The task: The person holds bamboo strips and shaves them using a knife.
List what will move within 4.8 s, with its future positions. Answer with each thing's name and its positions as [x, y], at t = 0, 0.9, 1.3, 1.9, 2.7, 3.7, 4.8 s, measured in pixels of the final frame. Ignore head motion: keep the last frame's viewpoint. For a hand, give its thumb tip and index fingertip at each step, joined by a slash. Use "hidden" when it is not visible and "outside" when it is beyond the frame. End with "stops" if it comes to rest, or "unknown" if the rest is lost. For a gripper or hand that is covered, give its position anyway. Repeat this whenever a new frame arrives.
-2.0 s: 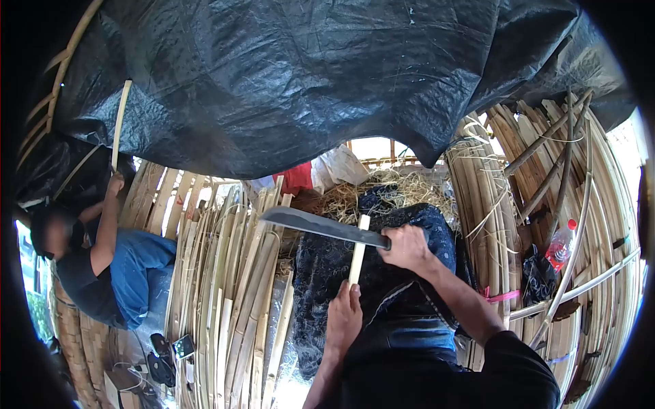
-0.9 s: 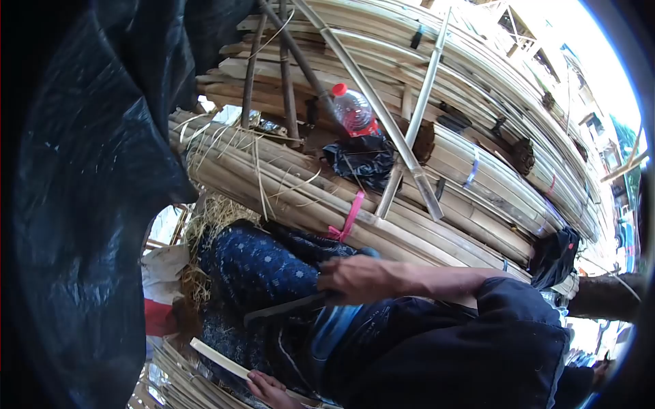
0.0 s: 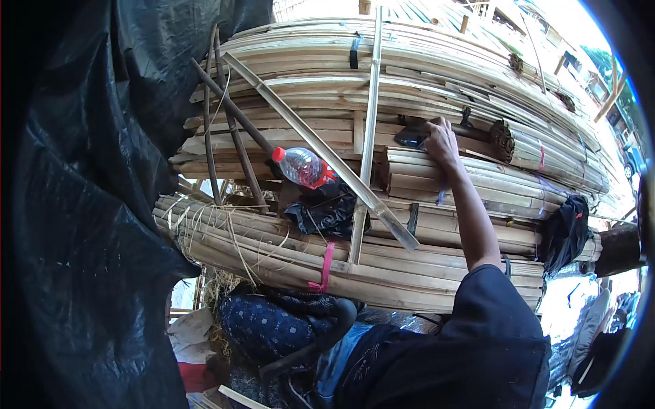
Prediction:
machete with dark handle: [310, 352] [310, 352] [310, 352] [310, 352] [310, 352] [288, 349] [236, 399]
pale bamboo strip: [251, 403] [253, 405] [253, 405] [253, 405] [264, 404] outside outside
right hand: [431, 136]/[422, 130] [434, 136]/[433, 117] [433, 133]/[426, 118] [432, 139]/[418, 129] [339, 199]/[328, 192] [307, 359]/[290, 348] [253, 395]/[246, 387]

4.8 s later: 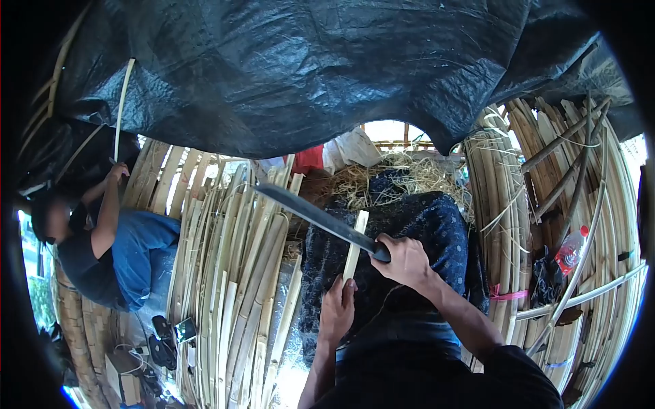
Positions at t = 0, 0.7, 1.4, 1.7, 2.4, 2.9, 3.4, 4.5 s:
machete with dark handle: [336, 226] [332, 240] [330, 252] [417, 161] [310, 277] [383, 176] [343, 217] [331, 252]
pale bamboo strip: [350, 267] [353, 261] [345, 270] [334, 295] [346, 289] [328, 301] [341, 291] [345, 288]
left hand: [350, 282]/[350, 287] [353, 276]/[354, 284] [346, 285]/[348, 290] [334, 313]/[338, 319] [347, 304]/[351, 319] [329, 322]/[333, 333] [340, 306]/[345, 320] [344, 302]/[348, 315]
right hand: [372, 256]/[382, 246] [385, 251]/[388, 238] [383, 256]/[389, 251] [426, 191]/[431, 197] [369, 279]/[371, 266] [415, 208]/[419, 206] [391, 252]/[399, 242] [388, 256]/[393, 249]

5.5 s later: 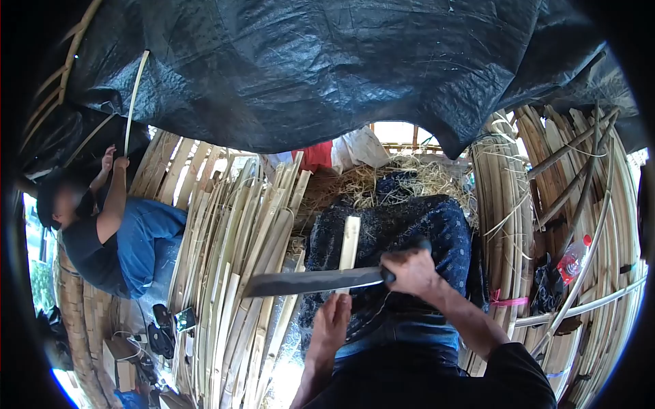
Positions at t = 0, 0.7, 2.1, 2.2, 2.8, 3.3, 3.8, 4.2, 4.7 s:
machete with dark handle: [333, 279] [347, 232] [342, 229] [341, 229] [350, 236] [343, 280] [434, 141] [326, 258] [343, 270]
pale bamboo strip: [345, 268] [351, 282] [346, 279] [345, 280] [353, 290] [341, 297] [332, 311] [342, 298] [352, 299]
left hand: [342, 293]/[348, 306] [349, 298]/[354, 311] [347, 298]/[348, 309] [341, 294]/[346, 307] [354, 303]/[356, 316] [341, 302]/[343, 316] [334, 322]/[340, 336] [345, 309]/[348, 323] [350, 311]/[354, 324]
right hand: [388, 275]/[389, 266] [398, 241]/[401, 232] [396, 238]/[397, 225] [396, 239]/[397, 225] [404, 228]/[404, 215] [394, 264]/[391, 255] [449, 196]/[454, 198] [383, 267]/[388, 259] [400, 259]/[399, 244]

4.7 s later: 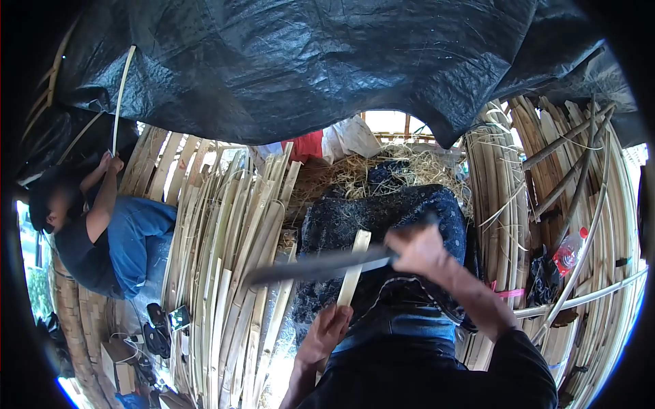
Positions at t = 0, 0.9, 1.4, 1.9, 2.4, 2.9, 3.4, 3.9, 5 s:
machete with dark handle: [336, 264] [428, 120] [317, 263] [387, 169] [319, 267] [399, 160] [315, 279] [372, 202] [402, 121]
pale bamboo strip: [346, 293] [342, 314] [348, 293] [345, 303] [346, 291] [337, 304] [344, 298] [345, 305] [324, 300]
left hand: [344, 306]/[349, 319] [348, 329]/[347, 335] [349, 307]/[351, 320] [345, 319]/[345, 321] [347, 306]/[346, 311] [338, 319]/[339, 331] [344, 313]/[345, 328] [342, 319]/[344, 334] [321, 314]/[325, 329]
right hand: [394, 251]/[393, 236] [443, 173]/[448, 178] [376, 266]/[379, 260] [419, 203]/[427, 202] [377, 272]/[383, 269] [427, 208]/[433, 203] [372, 271]/[376, 266] [416, 241]/[422, 233] [393, 187]/[401, 198]

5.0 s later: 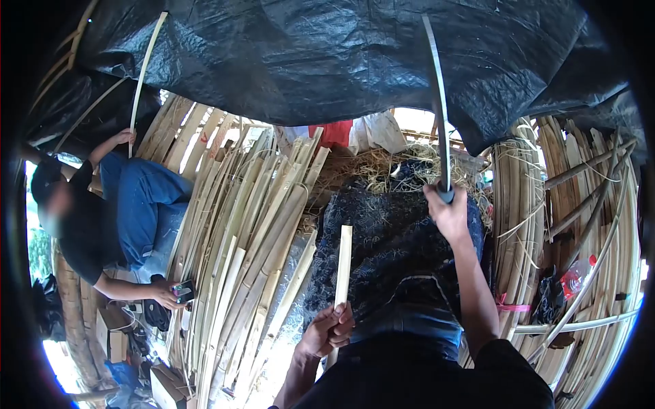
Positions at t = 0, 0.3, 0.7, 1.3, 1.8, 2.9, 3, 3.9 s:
machete with dark handle: [442, 123] [385, 178] [326, 313] [370, 218] [421, 178] [345, 206] [334, 230] [425, 153]
pale bamboo strip: [342, 291] [351, 289] [359, 282] [356, 284] [360, 308] [328, 277] [338, 272] [353, 280]
left hand: [337, 305]/[339, 321] [348, 303]/[349, 320] [347, 314]/[345, 324] [357, 295]/[361, 309] [356, 318]/[360, 337] [329, 292]/[334, 292] [334, 287]/[342, 289] [354, 292]/[358, 305]
right hand: [426, 187]/[431, 198] [409, 234]/[417, 236] [387, 282]/[386, 277] [415, 260]/[424, 258] [438, 207]/[445, 206] [380, 254]/[397, 252] [377, 271]/[390, 264] [412, 224]/[420, 231]

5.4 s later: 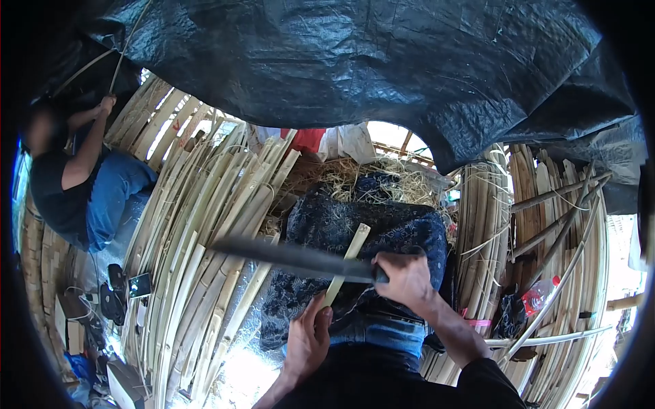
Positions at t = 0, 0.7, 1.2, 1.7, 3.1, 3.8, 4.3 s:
machete with dark handle: [315, 263] [306, 283] [319, 261] [319, 227] [407, 197] [383, 218] [360, 237]
pale bamboo strip: [334, 288] [337, 271] [328, 284] [315, 277] [318, 285] [317, 271] [321, 276]
left hand: [328, 310]/[325, 293] [328, 307]/[326, 290] [322, 307]/[319, 291] [306, 298]/[306, 279] [313, 297]/[312, 283] [312, 284]/[315, 275] [318, 288]/[316, 275]
right hand: [379, 275]/[379, 265] [373, 287]/[374, 276] [384, 265]/[383, 254] [377, 265]/[381, 249] [420, 241]/[428, 238] [411, 250]/[418, 238] [404, 256]/[406, 247]

